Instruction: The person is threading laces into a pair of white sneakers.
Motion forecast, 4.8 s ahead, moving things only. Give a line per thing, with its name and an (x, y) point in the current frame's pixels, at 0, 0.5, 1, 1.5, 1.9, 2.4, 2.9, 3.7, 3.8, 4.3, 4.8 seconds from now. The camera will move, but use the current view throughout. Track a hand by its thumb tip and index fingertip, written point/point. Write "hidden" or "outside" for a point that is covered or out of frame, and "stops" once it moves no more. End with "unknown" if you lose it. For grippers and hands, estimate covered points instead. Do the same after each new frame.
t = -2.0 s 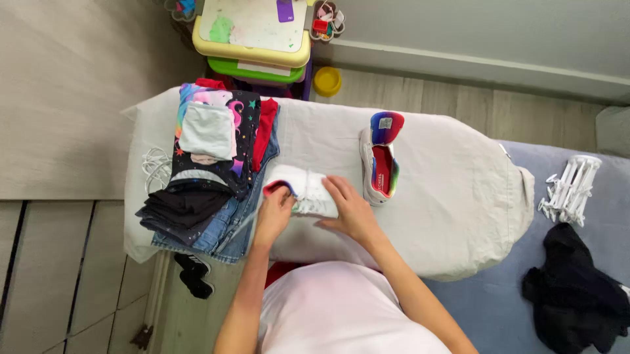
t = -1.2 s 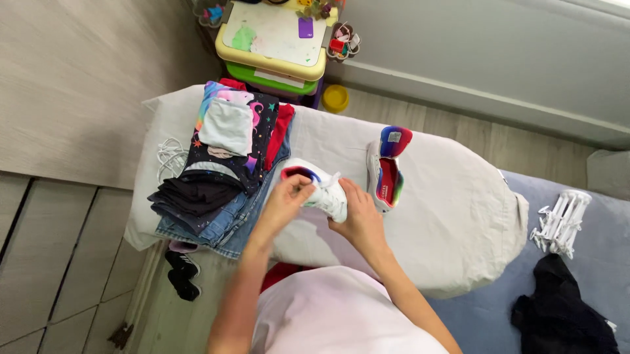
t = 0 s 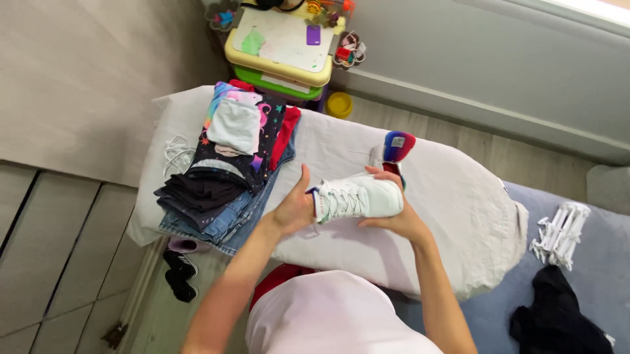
white sneaker with rainbow collar: (352, 199) (355, 200) (320, 194) (321, 206) stops
left hand: (305, 166)/(351, 187) (307, 169)/(355, 184) (343, 170)/(310, 177) (351, 148)/(329, 171) (342, 155)/(317, 183) (338, 179)/(313, 191) (296, 191)/(294, 184) (311, 181)/(314, 180) (308, 189)/(307, 186) (302, 184)/(308, 179) (307, 184)/(305, 185)
right hand: (361, 228)/(373, 176) (382, 229)/(376, 176) (325, 240)/(341, 185) (360, 188)/(363, 167) (335, 196)/(336, 190) (345, 164)/(351, 173) (323, 151)/(323, 161) (334, 177)/(339, 169) (330, 180)/(331, 171) (347, 171)/(334, 165) (324, 182)/(316, 175)

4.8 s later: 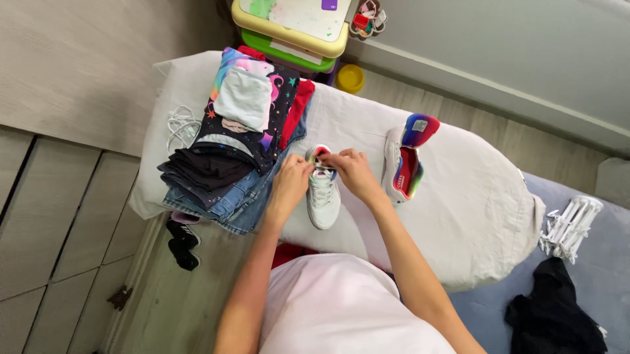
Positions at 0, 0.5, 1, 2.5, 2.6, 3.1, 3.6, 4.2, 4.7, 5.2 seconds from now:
white sneaker with rainbow collar: (323, 190) (325, 193) (327, 162) (313, 122) stops
white sneaker with rainbow collar: (405, 162) (405, 162) (405, 162) (394, 159) (396, 161) (361, 201) (362, 189) (362, 189) (362, 189) (362, 177)
white shoelace: (182, 126) (182, 126) (182, 126) (155, 97) (179, 123) (279, 234) (381, 270) (368, 236) (367, 228) (346, 192)
left hand: (312, 167)/(310, 167) (288, 190)/(306, 189) (326, 188)/(314, 170) (153, 102)/(160, 106) (178, 130)/(189, 125) (341, 277)/(350, 278) (408, 262)/(422, 264) (295, 210)/(315, 217) (282, 206)/(291, 222) (342, 180)/(353, 169)
right hand: (331, 165)/(323, 157) (345, 200)/(339, 187) (314, 198)/(344, 168) (378, 187)/(404, 179) (378, 187)/(404, 177) (393, 201)/(382, 197) (403, 205)/(387, 197) (455, 254)/(447, 263) (473, 240)/(467, 239) (359, 194)/(377, 177)

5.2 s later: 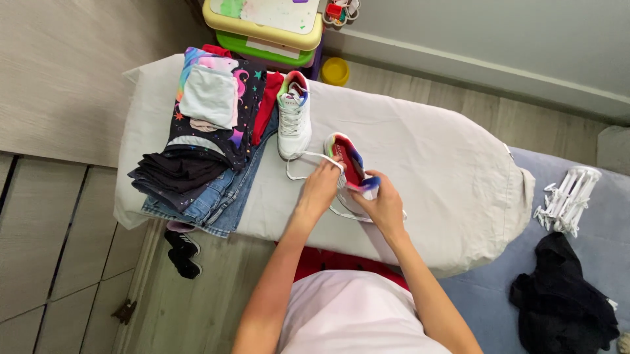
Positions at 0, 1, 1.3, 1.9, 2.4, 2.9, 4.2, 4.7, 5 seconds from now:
white sneaker with rainbow collar: (350, 172) (333, 182) (333, 180) (333, 183) (335, 180) stops
white shoelace: (337, 189) (329, 207) (330, 199) (330, 201) (357, 231) (365, 226) (377, 223) stops
left hand: (332, 178)/(342, 165) (323, 200)/(324, 190) (330, 201)/(334, 189) (323, 207)/(331, 180) (311, 211)/(320, 209) (342, 228)/(343, 225) (340, 185)/(341, 182) (343, 178)/(341, 177) (346, 178)/(342, 176)
right hand: (350, 190)/(366, 171) (346, 197)/(347, 185) (342, 191)/(351, 185) (340, 189)/(344, 179) (416, 218)/(423, 205) (428, 204)/(441, 193) (370, 185)/(367, 175) (360, 186)/(359, 176) (357, 181)/(358, 171)

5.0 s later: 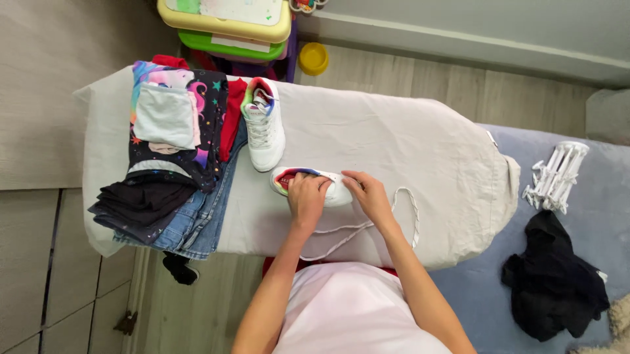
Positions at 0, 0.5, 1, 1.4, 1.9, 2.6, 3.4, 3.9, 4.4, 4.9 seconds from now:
white sneaker with rainbow collar: (314, 185) (313, 185) (311, 185) (311, 185) (312, 186) (313, 187) (312, 185) (312, 183) (332, 200) (333, 201)
white shoelace: (362, 225) (360, 227) (358, 226) (359, 227) (358, 230) (350, 233) (316, 184) (372, 214) (369, 217) (365, 214)
left hand: (331, 181)/(327, 179) (332, 182)/(327, 179) (331, 182)/(326, 180) (332, 182)/(328, 181) (332, 182)/(327, 180) (293, 180)/(296, 183) (164, 200)/(162, 200) (307, 193)/(310, 183) (326, 211)/(326, 210) (342, 200)/(341, 197)
right hand: (343, 183)/(344, 172) (345, 181)/(340, 171) (341, 179)/(340, 175) (339, 179)/(338, 176) (340, 181)/(338, 175) (334, 188)/(339, 174) (369, 202)/(372, 197) (408, 245)/(405, 239) (383, 215)/(374, 200) (363, 205)/(362, 202)

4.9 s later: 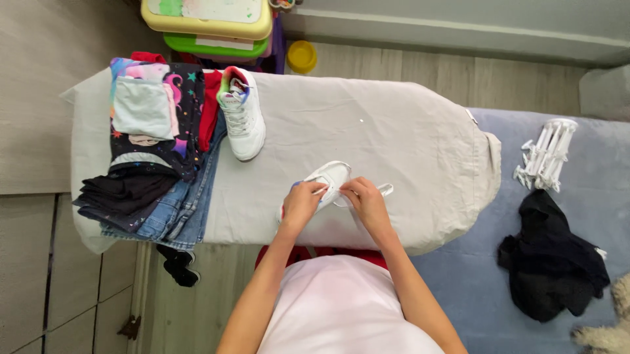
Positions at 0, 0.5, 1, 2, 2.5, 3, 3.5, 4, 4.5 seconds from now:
white sneaker with rainbow collar: (318, 191) (315, 195) (315, 195) (313, 195) (305, 190) stops
white shoelace: (346, 200) (341, 195) (340, 192) (337, 193) (284, 205) (311, 195) (321, 197) (325, 203) (326, 203)
left hand: (325, 189)/(325, 186) (328, 190)/(330, 188) (330, 195)/(329, 188) (328, 191)/(327, 194) (253, 208)/(261, 207) (303, 195)/(307, 194) (316, 195)/(325, 185) (299, 193)/(308, 192) (280, 189)/(293, 192)
right hand: (344, 191)/(344, 188) (340, 189)/(339, 186) (336, 189)/(338, 184) (336, 188)/(333, 181) (331, 189)/(323, 177) (320, 198)/(314, 193) (323, 200)/(321, 198) (341, 177)/(342, 165) (346, 175)/(347, 168)

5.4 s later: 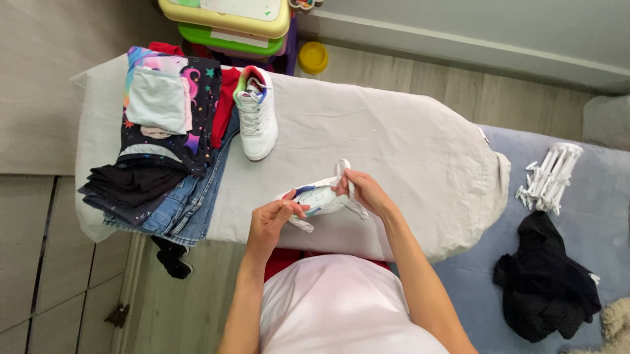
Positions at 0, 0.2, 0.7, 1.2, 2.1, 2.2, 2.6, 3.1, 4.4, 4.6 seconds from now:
white shoelace: (337, 196) (330, 196) (260, 201) (215, 201) (316, 189) (318, 191) (275, 194) (221, 214) (227, 220) (223, 213)
left hand: (291, 202)/(302, 214) (265, 212)/(275, 218) (110, 218)/(120, 221) (43, 219)/(35, 226) (326, 195)/(328, 190) (322, 191)/(325, 186) (207, 194)/(213, 201) (53, 243)/(73, 260) (51, 283)/(54, 275) (34, 266)/(39, 267)
right hand: (346, 168)/(344, 187) (351, 168)/(347, 185) (354, 175)/(349, 191) (343, 185)/(334, 189) (344, 195)/(340, 197) (341, 196)/(336, 201) (343, 194)/(339, 197) (359, 177)/(342, 194) (352, 178)/(347, 179) (359, 179)/(354, 179)

